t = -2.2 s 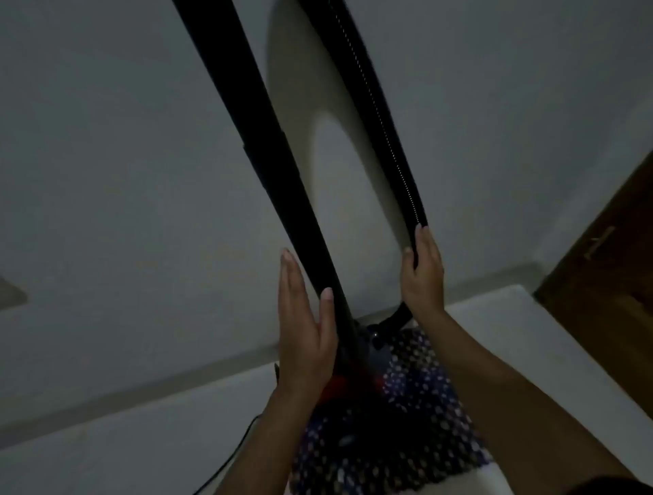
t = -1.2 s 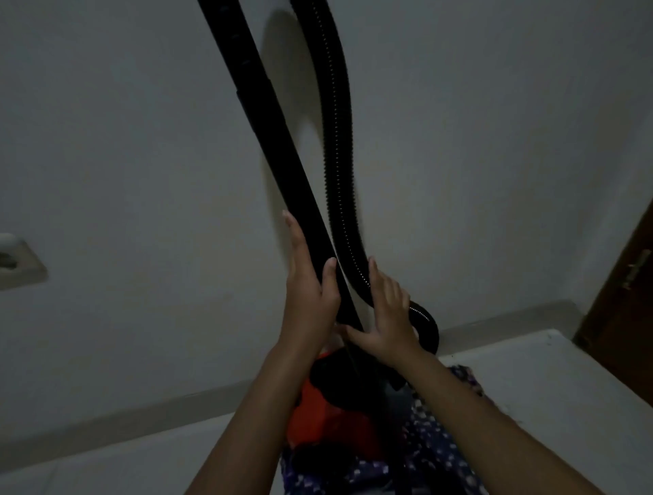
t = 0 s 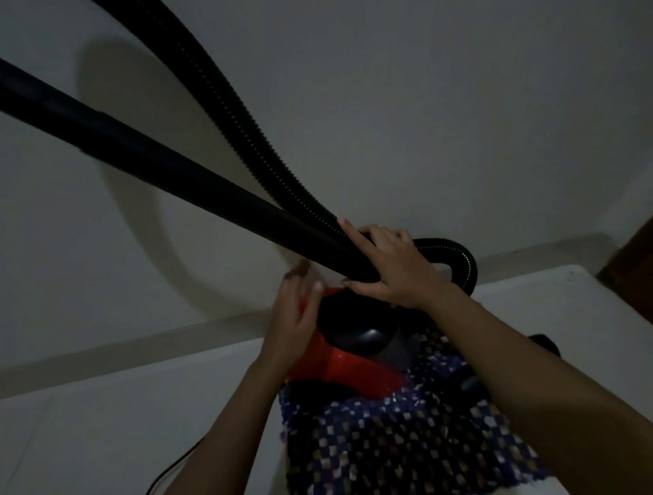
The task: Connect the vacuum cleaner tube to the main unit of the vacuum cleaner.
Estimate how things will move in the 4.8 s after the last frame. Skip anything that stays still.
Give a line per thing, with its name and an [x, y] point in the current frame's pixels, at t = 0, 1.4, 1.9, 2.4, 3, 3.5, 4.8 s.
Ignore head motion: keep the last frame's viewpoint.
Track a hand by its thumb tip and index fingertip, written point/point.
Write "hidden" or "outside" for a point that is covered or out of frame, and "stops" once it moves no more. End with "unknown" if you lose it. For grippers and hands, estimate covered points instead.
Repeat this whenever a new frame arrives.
red and black vacuum cleaner main unit: [347, 347] outside hidden hidden outside outside outside
black vacuum tube with floor nozzle and hose: [301, 240] hidden hidden hidden outside outside outside

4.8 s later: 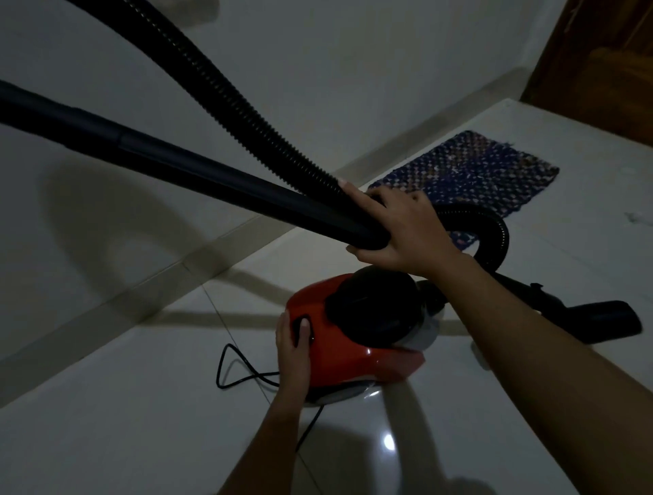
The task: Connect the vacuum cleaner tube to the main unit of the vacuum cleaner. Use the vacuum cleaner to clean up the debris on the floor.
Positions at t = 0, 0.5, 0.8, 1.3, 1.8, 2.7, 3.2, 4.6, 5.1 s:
red and black vacuum cleaner main unit: [357, 337] [359, 336] [329, 330] stops
black vacuum tube with floor nozzle and hose: [326, 221] [329, 220] [336, 209] [339, 209] [350, 212] outside [617, 426] outside outside
left hand: [307, 314]/[293, 303] [307, 318]/[292, 307] [294, 282]/[273, 267] [312, 236]/[316, 188] [357, 211]/[379, 179] outside unknown
right hand: [348, 243]/[345, 173] [349, 245]/[348, 174] [360, 243]/[360, 162] [370, 251]/[367, 167] [378, 242]/[374, 179] outside [585, 334]/[584, 328] outside/[644, 255] outside

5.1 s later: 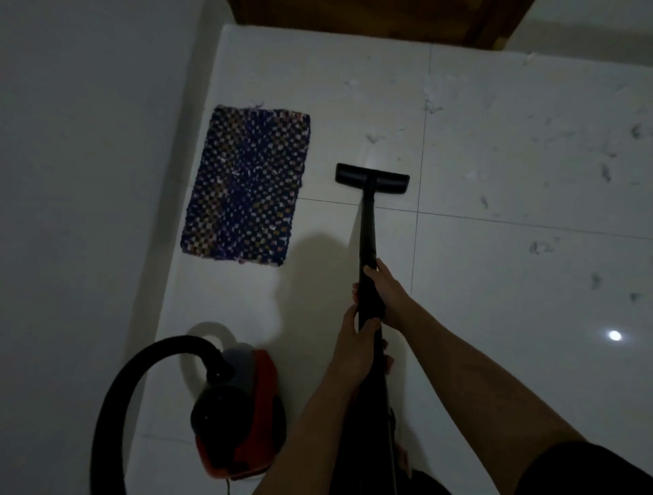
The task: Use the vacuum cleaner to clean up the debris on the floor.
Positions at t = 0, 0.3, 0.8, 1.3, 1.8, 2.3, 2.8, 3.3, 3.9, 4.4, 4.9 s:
black vacuum tube with floor nozzle and hose: [369, 301] [366, 266] [377, 203] [378, 153] [310, 138] [251, 132] [243, 129] [240, 120] [238, 90] [231, 69] [223, 72]
left hand: [379, 315]/[369, 297] [374, 279]/[364, 260] [389, 205]/[375, 196] [389, 143]/[378, 144] [315, 126]/[306, 123] [244, 118]/[242, 119] [233, 112]/[232, 116] [230, 103]/[232, 105] [234, 74]/[228, 79] [226, 52]/[223, 53] [216, 48]/[216, 46]
right hand: [363, 268]/[364, 254] [360, 238]/[361, 229] [367, 181]/[364, 174] [365, 135]/[361, 131] [298, 116]/[296, 111] [239, 108]/[249, 103] [236, 113]/[245, 106] [233, 107]/[244, 100] [227, 73]/[238, 71] [224, 47]/[236, 48] [220, 56]/[234, 53]

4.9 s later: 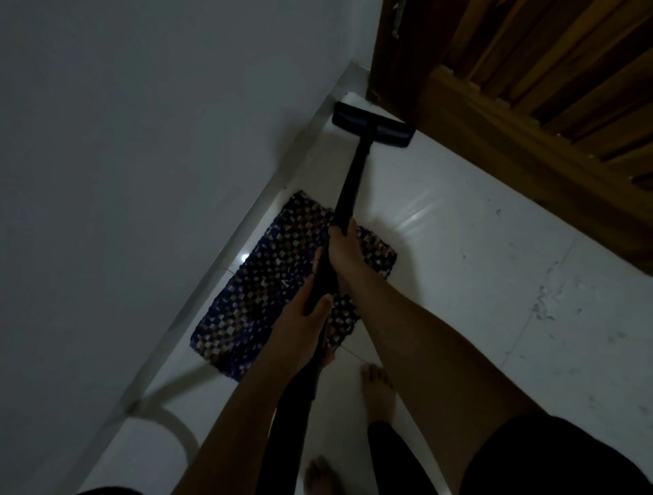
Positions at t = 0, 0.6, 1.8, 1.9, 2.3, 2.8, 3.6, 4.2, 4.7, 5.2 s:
black vacuum tube with floor nozzle and hose: [324, 276] [349, 404] [451, 373] [456, 368] [476, 369] [493, 392] [422, 441] [528, 414] [591, 447] [579, 465]
left hand: [331, 290]/[331, 265] [351, 464]/[353, 415] [470, 416]/[457, 378] [477, 410]/[464, 373] [502, 408]/[487, 371] [522, 439]/[504, 397] outside/[425, 451] [572, 468]/[546, 421] outside/[625, 457] outside/[617, 485]
right hand: [330, 230]/[348, 216] [362, 347]/[372, 325] [455, 326]/[459, 306] [460, 319]/[463, 300] [485, 316]/[493, 299] [504, 338]/[513, 320] [425, 378]/[439, 353] [526, 356]/[528, 334] [590, 386]/[591, 363] [583, 402]/[590, 380]

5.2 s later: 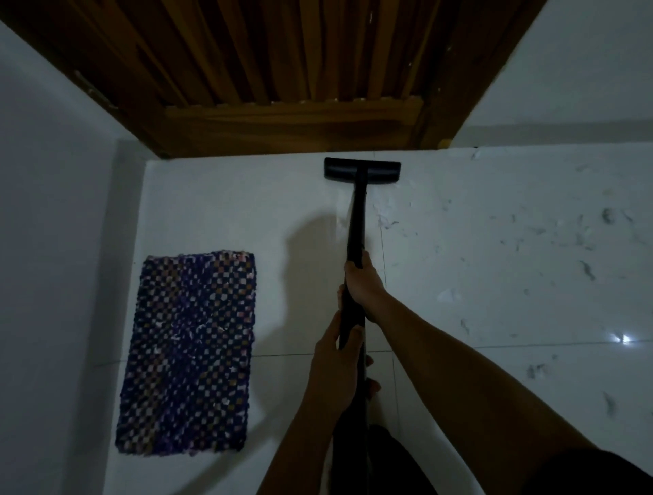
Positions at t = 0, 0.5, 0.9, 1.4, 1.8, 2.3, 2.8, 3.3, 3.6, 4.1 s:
black vacuum tube with floor nozzle and hose: [353, 308] [329, 312] [359, 333] [403, 344] [416, 360] [417, 438] [378, 356] [373, 318] [400, 375] [463, 486]
left hand: [362, 326]/[356, 302] [332, 329]/[330, 310] [366, 357]/[359, 329] [428, 368]/[421, 345] [442, 388]/[433, 360] [449, 492]/[435, 453] [392, 380]/[380, 354] [387, 335]/[382, 317] [421, 406]/[403, 375] outside
right hand: [349, 264]/[360, 245] [326, 269]/[337, 251] [356, 286]/[362, 267] [391, 294]/[392, 276] [398, 308]/[402, 286] [398, 370]/[397, 342] [360, 308]/[365, 283] [355, 276]/[363, 254] [380, 323]/[383, 300] [436, 409]/[434, 387]

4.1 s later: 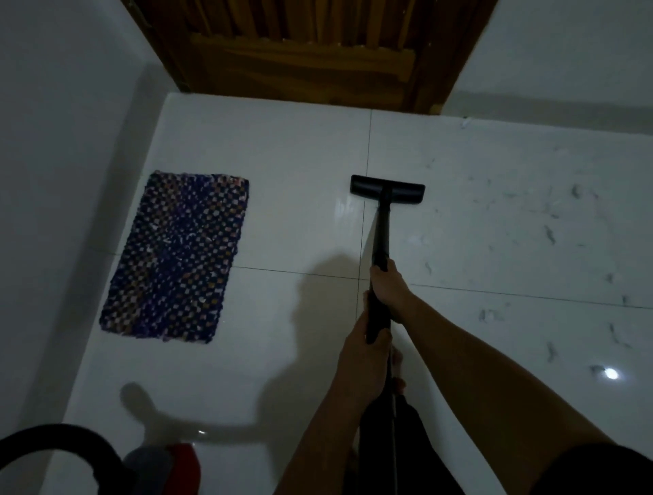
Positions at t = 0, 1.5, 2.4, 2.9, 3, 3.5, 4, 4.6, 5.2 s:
black vacuum tube with floor nozzle and hose: [379, 311] outside outside [461, 340] [454, 307] [472, 217] [534, 181] [566, 188] [592, 274]
left hand: [389, 325]/[387, 302] outside outside [484, 364]/[465, 337] [474, 317]/[453, 299] [495, 214]/[481, 203] [565, 171]/[544, 164] [603, 175]/[576, 171] [637, 277]/[641, 259]
right hand: [372, 269]/[376, 262] outside [468, 444]/[473, 414] [448, 300]/[459, 281] [445, 270]/[455, 253] [460, 193]/[473, 183] [518, 156]/[525, 147] [547, 165]/[552, 159] [562, 240]/[569, 228]

